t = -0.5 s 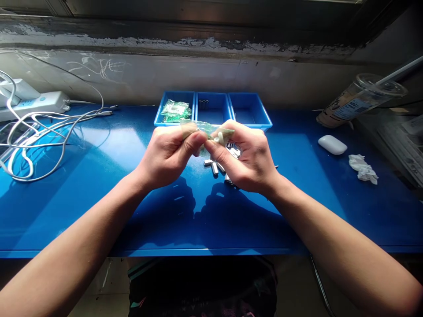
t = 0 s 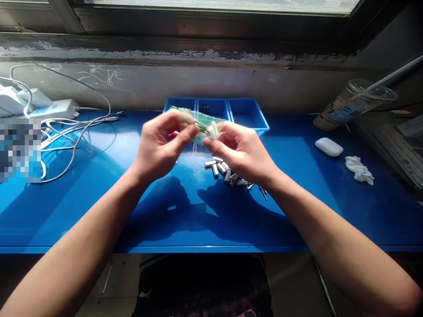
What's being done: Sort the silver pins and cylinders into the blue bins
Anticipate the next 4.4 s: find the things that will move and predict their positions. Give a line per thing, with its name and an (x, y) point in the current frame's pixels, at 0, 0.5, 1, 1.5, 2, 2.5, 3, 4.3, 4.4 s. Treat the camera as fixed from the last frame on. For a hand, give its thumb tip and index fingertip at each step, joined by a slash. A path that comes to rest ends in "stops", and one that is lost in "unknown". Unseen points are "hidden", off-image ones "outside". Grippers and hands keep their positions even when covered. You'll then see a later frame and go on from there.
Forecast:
clear green plastic parts bag: (204, 126) (182, 115) stops
left hand: (204, 125)/(195, 128) (166, 112)/(169, 105) (184, 124)/(181, 113) (188, 131)/(183, 113) (190, 134)/(187, 117) (191, 136)/(190, 119) (192, 137)/(192, 120) (193, 135)/(195, 124) (195, 137)/(196, 126)
right hand: (202, 144)/(207, 141) (199, 166)/(196, 157) (203, 174)/(201, 162) (210, 177)/(202, 171) (217, 173)/(197, 172) (214, 174)/(196, 173) (211, 175)/(200, 171) (207, 171)/(194, 169) (208, 168)/(197, 168)

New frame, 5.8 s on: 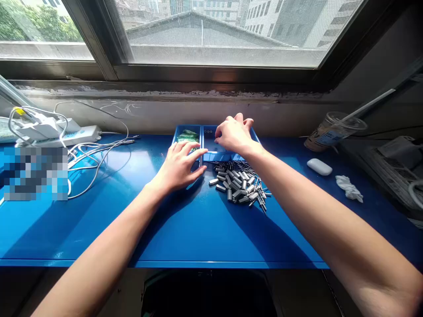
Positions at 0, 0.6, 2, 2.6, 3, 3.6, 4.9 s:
silver metal cylinder: (217, 138) (217, 132) (213, 130) (214, 135) stops
left hand: (205, 166)/(207, 151) (204, 166)/(207, 151) (205, 166)/(208, 152) (204, 164)/(208, 150) (200, 157)/(204, 150) (204, 159)/(207, 154) (218, 179)/(210, 161)
right hand: (218, 140)/(217, 139) (223, 136)/(218, 137) (215, 130)/(214, 134) (218, 176)/(222, 176) (223, 194)/(213, 188) (215, 183)/(213, 173) (204, 181)/(206, 182)

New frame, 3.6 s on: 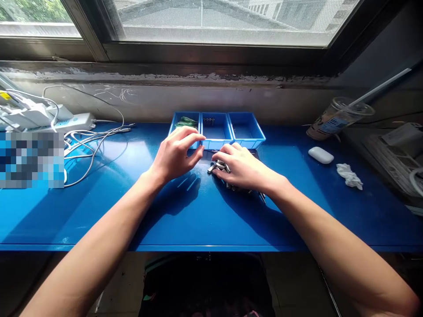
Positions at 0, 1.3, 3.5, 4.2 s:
clear green plastic parts bag: hidden (202, 155) (224, 116) (184, 127)
left hand: (202, 146)/(205, 141) (216, 164)/(209, 147) (250, 157)/(246, 143) (185, 125)/(181, 112)
right hand: (214, 170)/(212, 162) (202, 167)/(204, 168) (233, 134)/(226, 128) (229, 155)/(220, 151)

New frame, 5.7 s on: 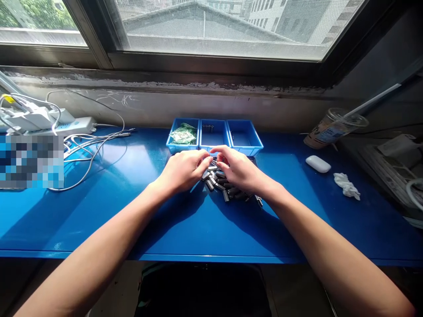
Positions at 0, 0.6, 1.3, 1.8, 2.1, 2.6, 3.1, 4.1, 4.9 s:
thin silver pin: (214, 158) (213, 159) (245, 133) hidden hidden hidden hidden hidden hidden
thin silver pin: hidden hidden hidden hidden hidden (217, 157) (258, 145) hidden (216, 159)
left hand: (210, 160)/(208, 165) (212, 161)/(210, 165) (204, 163)/(210, 157) (204, 164)/(208, 160) (205, 166)/(208, 164) (205, 165)/(206, 165) (201, 163)/(204, 163) (191, 172)/(186, 172) (221, 163)/(212, 162)
right hand: (218, 163)/(210, 153) (217, 164)/(209, 165) (246, 133)/(254, 150) (227, 164)/(221, 162) (225, 166)/(220, 164) (223, 159)/(223, 161) (256, 124)/(262, 149) (249, 131)/(248, 137) (213, 167)/(214, 167)

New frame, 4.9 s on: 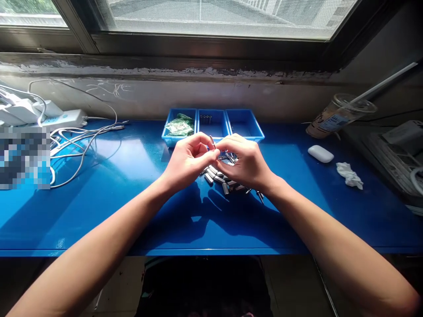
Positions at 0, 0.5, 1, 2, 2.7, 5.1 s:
thin silver pin: (215, 150) (215, 147) (222, 155) (246, 130) (244, 126) (233, 126)
left hand: (221, 153)/(211, 153) (220, 150)/(210, 151) (220, 156)/(220, 157) (224, 163)/(226, 150) (222, 163)/(223, 165) unknown
right hand: (212, 158)/(213, 158) (215, 151)/(218, 154) (220, 150)/(220, 153) (231, 137)/(238, 137) (241, 127)/(246, 137) (220, 159)/(212, 161)

